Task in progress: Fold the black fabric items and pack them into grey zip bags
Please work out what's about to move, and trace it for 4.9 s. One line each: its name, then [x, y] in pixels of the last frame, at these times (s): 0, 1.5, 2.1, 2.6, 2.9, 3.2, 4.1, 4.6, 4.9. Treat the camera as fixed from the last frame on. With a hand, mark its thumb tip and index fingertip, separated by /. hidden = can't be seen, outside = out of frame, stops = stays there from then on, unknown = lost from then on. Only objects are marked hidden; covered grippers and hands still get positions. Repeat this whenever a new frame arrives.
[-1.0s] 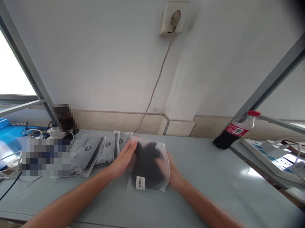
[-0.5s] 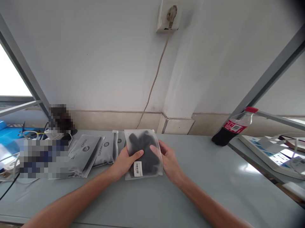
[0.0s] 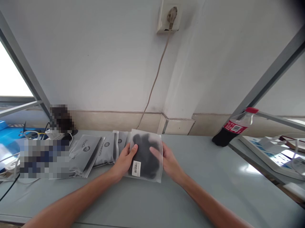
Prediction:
grey zip bag with black fabric inside: [145, 156] [135, 144] [140, 154] [147, 169] [156, 195] [156, 193] [131, 157] [143, 160] [140, 156]
left hand: [137, 145]/[140, 146] [135, 141]/[132, 135] [135, 144]/[130, 148] [140, 146]/[136, 152] [151, 163]/[143, 169] [147, 158]/[141, 165] [122, 130]/[117, 138] [135, 141]/[129, 133] [133, 141]/[133, 145]
right hand: [151, 147]/[148, 142] [149, 151]/[147, 143] [155, 147]/[155, 150] [154, 151]/[155, 154] [147, 156]/[148, 163] [146, 154]/[150, 162] [153, 156]/[159, 160] [148, 157]/[142, 155] [145, 150]/[141, 147]

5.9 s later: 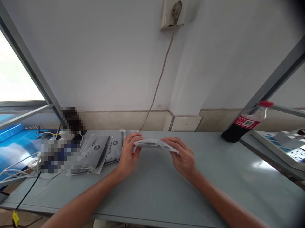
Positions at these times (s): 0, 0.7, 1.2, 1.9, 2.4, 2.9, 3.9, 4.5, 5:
grey zip bag with black fabric inside: [155, 145] [158, 167] [156, 167] [157, 164] [149, 137] [137, 149] [137, 153] [135, 154] [139, 149]
stack of grey zip bags: [100, 152] [100, 152] [100, 152] [106, 150] [117, 150] [126, 158] [134, 138] [135, 135] [132, 135]
left hand: [141, 144]/[145, 142] [157, 167]/[155, 150] [156, 169]/[152, 151] [95, 146]/[88, 140] [108, 142]/[102, 139] [128, 145]/[110, 134] [133, 157]/[123, 138] [134, 162]/[129, 137] [134, 148]/[125, 135]
right hand: [168, 144]/[160, 143] [157, 154]/[151, 143] [153, 158]/[149, 145] [154, 152]/[162, 152] [150, 129]/[148, 133] [136, 136]/[140, 134] [137, 151]/[144, 129] [140, 155]/[145, 119] [152, 130]/[148, 131]

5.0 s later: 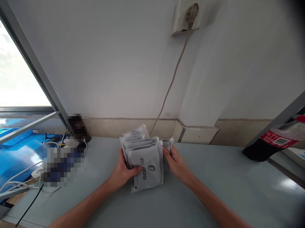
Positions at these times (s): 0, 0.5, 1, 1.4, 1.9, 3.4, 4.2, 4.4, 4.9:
grey zip bag with black fabric inside: [146, 167] [135, 164] hidden hidden hidden hidden hidden hidden hidden
stack of grey zip bags: [140, 152] [135, 156] [143, 154] [146, 163] [142, 159] [142, 175] [143, 172] [141, 176] [136, 180]
frosted grey ROCKBROS zip bag: [166, 152] [157, 163] [153, 168] [154, 173] [142, 169] [141, 166] [143, 163] [139, 166] [137, 170]
left hand: [141, 166]/[131, 148] [137, 159]/[133, 149] [151, 180]/[137, 146] [149, 187]/[138, 149] [137, 170]/[136, 157] [135, 153]/[131, 148] [140, 171]/[133, 151] [135, 162]/[126, 147] [132, 167]/[135, 150]
right hand: [162, 146]/[157, 145] [162, 142]/[160, 145] [159, 150]/[162, 139] [157, 173]/[152, 144] [142, 180]/[152, 151] [145, 161]/[145, 154] [147, 158]/[151, 153] [144, 162]/[147, 154] [141, 165]/[151, 147]

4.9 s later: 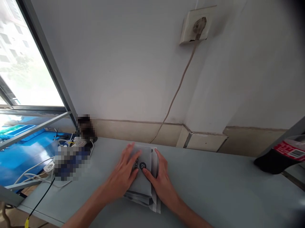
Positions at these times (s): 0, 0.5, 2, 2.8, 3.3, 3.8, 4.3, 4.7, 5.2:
stack of grey zip bags: [142, 181] [141, 180] [137, 182] [125, 171] [112, 169] stops
frosted grey ROCKBROS zip bag: [142, 172] [142, 172] [138, 171] [130, 156] [161, 164] [172, 174] [169, 197] [171, 189] [174, 202]
left hand: [138, 168]/[141, 152] [140, 173]/[143, 155] [133, 160]/[131, 148] [117, 145]/[118, 142] [124, 152]/[115, 142] [147, 180]/[138, 178] [156, 166]/[154, 162] [154, 167]/[152, 168] [156, 171]/[155, 176]
right hand: [147, 167]/[156, 150] [144, 172]/[146, 154] [143, 171]/[144, 154] [134, 152]/[135, 152] [164, 158]/[162, 157] [175, 157]/[174, 160] [168, 171]/[167, 173] [167, 167]/[162, 164] [163, 172]/[160, 172]

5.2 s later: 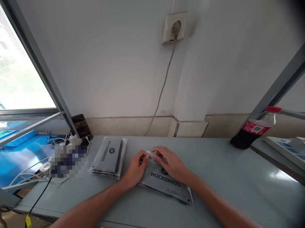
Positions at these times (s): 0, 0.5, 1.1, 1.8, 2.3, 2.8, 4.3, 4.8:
frosted grey ROCKBROS zip bag: [165, 179] [168, 189] [149, 153] [160, 177] [160, 155] [151, 155] [142, 153] [142, 153]
black fabric balaclava: hidden hidden hidden hidden hidden [172, 144] [161, 157] [165, 168]
left hand: [149, 155]/[149, 161] [149, 156]/[149, 164] [129, 133]/[130, 140] [144, 144]/[144, 145] [145, 149]/[139, 142] [137, 150]/[130, 138] [143, 160]/[144, 148] [141, 162]/[150, 156]
right hand: [155, 155]/[153, 156] [152, 157]/[154, 163] [166, 148]/[169, 154] [153, 172]/[149, 173] [158, 155]/[152, 152] [178, 140]/[178, 140] [169, 143]/[164, 148] [164, 154]/[164, 156]

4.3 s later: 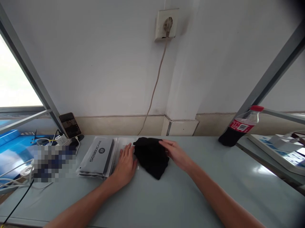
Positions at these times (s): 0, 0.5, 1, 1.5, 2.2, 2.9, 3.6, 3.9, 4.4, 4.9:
frosted grey ROCKBROS zip bag: [127, 151] [127, 151] [127, 151] [127, 151] [127, 151] [127, 151] [127, 151] [127, 151] [132, 156] [138, 162]
black fabric balaclava: [152, 156] [156, 167] [159, 150] [161, 164] [168, 168] [168, 163] [180, 160] [184, 177] [216, 176] [219, 171]
left hand: [134, 159]/[135, 147] [132, 162]/[141, 155] [145, 165]/[148, 159] [145, 165]/[147, 164] [146, 170]/[149, 169] [139, 158]/[137, 148] [151, 178]/[160, 169] [148, 167]/[152, 166] [145, 165]/[148, 162] [127, 144]/[132, 147]
right hand: [160, 142]/[155, 147] [155, 153]/[155, 155] [154, 158]/[157, 159] [164, 159]/[170, 159] [160, 158]/[167, 152] [174, 166]/[168, 155] [190, 190]/[183, 188] [176, 161]/[169, 162] [196, 164]/[194, 152] [149, 150]/[152, 160]

